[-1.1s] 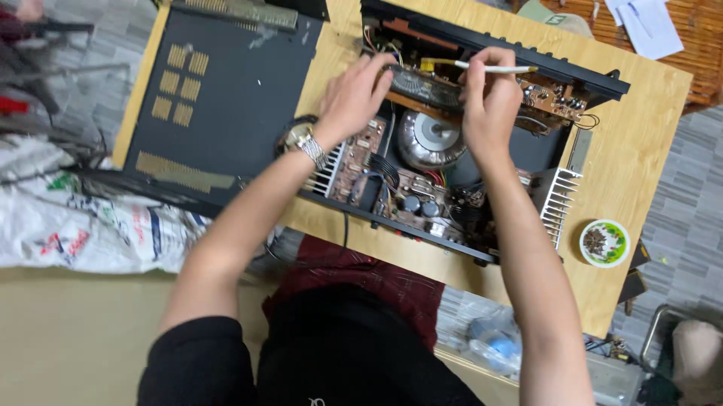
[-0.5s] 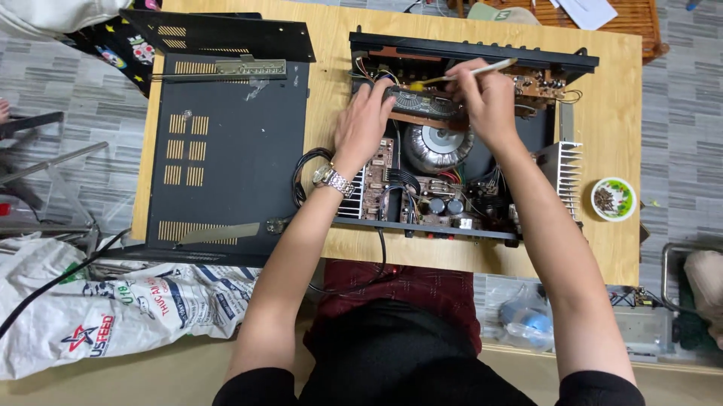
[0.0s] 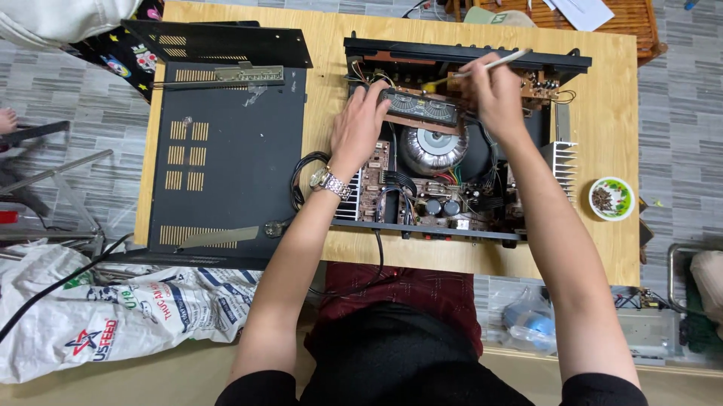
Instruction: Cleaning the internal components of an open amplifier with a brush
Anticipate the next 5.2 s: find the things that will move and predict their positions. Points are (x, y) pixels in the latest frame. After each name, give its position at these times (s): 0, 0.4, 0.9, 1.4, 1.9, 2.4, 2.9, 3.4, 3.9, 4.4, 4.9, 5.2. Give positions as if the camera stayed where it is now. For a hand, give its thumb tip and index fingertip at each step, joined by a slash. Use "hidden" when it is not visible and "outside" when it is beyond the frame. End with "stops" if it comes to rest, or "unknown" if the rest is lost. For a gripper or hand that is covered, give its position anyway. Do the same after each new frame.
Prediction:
white-handled brush with yellow bristles: (476, 69) (474, 71) (500, 61) (512, 61) (506, 59) (492, 62) (484, 68) (500, 64) (508, 61) (450, 83) stops
right hand: (478, 64)/(463, 74) (475, 66)/(462, 72) (499, 54)/(486, 66) (514, 49)/(498, 61) (507, 50)/(491, 60) (492, 54)/(479, 66) (484, 58)/(474, 70) (499, 50)/(487, 69) (501, 51)/(490, 70) (458, 82)/(441, 80) (465, 84)/(449, 86) (464, 81)/(452, 80)

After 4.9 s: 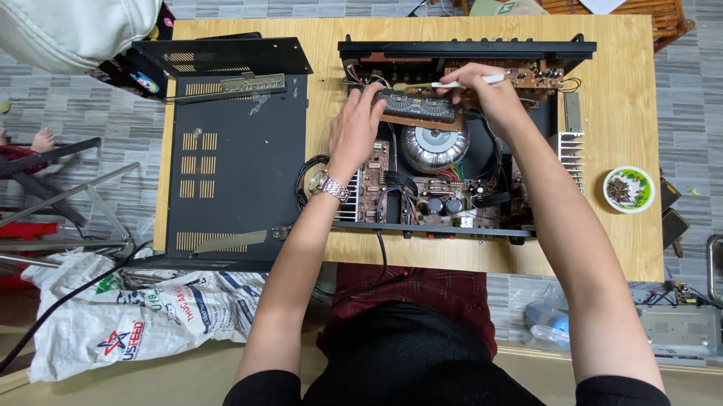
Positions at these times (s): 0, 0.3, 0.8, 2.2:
left hand: (382, 101)/(380, 85) (386, 100)/(380, 83) (401, 110)/(383, 82) (403, 114)/(384, 92)
right hand: (462, 81)/(444, 84) (460, 78)/(448, 78) (455, 77)/(458, 78) (451, 89)/(458, 90)

